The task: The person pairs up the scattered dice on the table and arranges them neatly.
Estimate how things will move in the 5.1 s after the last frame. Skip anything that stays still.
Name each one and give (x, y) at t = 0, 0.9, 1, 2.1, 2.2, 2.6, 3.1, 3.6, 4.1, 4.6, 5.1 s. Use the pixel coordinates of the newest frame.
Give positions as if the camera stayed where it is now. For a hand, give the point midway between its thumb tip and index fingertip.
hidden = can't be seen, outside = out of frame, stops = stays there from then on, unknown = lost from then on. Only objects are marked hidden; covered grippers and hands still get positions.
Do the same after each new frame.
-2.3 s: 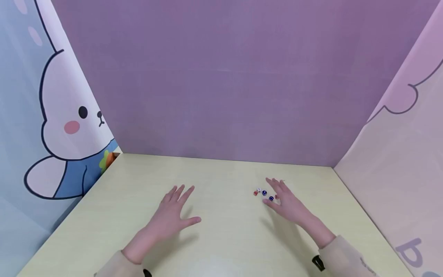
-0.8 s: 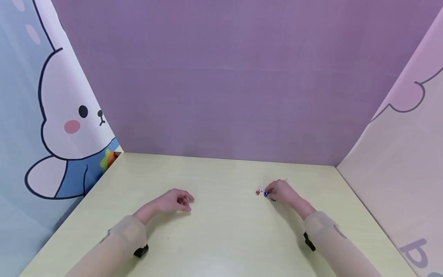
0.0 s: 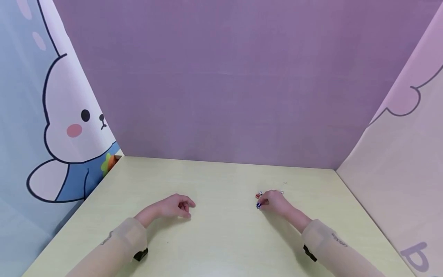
blue die: (259, 205) (242, 211) (238, 211) (216, 207) stops
left hand: (191, 212) (194, 212) (195, 212) (211, 210) stops
right hand: (258, 207) (241, 214) (237, 215) (215, 211) (215, 210) (214, 210) (223, 212) (254, 209) (273, 201) (275, 203) (271, 207)

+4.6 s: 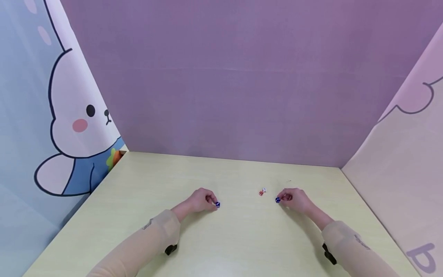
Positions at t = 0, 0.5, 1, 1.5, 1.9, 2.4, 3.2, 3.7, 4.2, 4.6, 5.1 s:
blue die: (278, 200) (274, 203) (264, 206) (256, 208) (249, 207) (240, 207) (226, 205) stops
right hand: (279, 201) (275, 205) (265, 208) (256, 210) (248, 210) (240, 210) (225, 207) (222, 207) (222, 207) (229, 204) (257, 194)

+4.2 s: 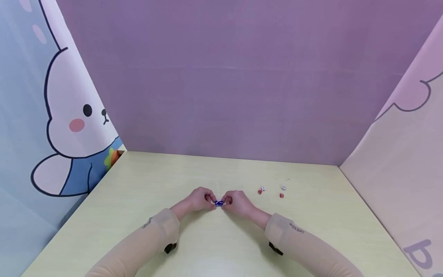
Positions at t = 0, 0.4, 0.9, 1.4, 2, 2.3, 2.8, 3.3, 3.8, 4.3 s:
white die: (262, 189) (262, 189) (262, 189) (262, 189) (263, 189) (265, 190) (265, 197) (260, 204) (252, 210) (240, 213)
right hand: (221, 206) (228, 203) (256, 193) (264, 188) (263, 190) (265, 192) (265, 199) (260, 206) (252, 213) (239, 216)

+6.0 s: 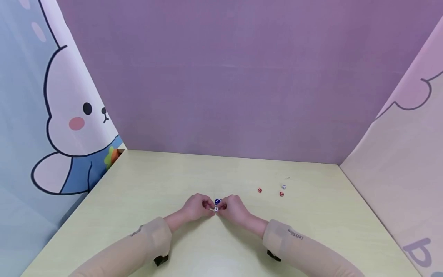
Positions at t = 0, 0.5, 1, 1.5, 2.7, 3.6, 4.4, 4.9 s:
white die: (284, 187) (284, 187) (284, 187) (284, 187) (283, 187) (271, 191) (261, 200) (250, 205)
right hand: (216, 213) (216, 213) (233, 212) (257, 198) (283, 187) (270, 192) (260, 201) (249, 208)

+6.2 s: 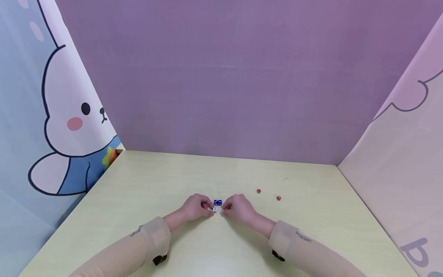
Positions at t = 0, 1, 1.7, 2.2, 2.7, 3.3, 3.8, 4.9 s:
red die: (259, 191) (259, 191) (259, 191) (259, 191) (258, 191) (255, 191) (249, 197) (238, 213)
right hand: (220, 212) (218, 211) (247, 199) (259, 193) (259, 193) (254, 194) (247, 199) (237, 217)

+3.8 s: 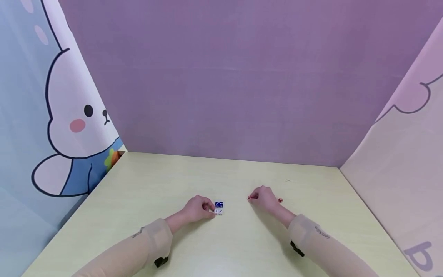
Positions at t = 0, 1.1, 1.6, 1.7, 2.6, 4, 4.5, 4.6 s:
red die: (250, 199) (239, 215) (229, 222) (227, 222) (214, 222) stops
left hand: (213, 214) (211, 215) (210, 222) (210, 223) stops
right hand: (248, 201) (238, 219) (228, 226) (225, 227) (213, 226) (248, 213) (271, 202) (275, 200)

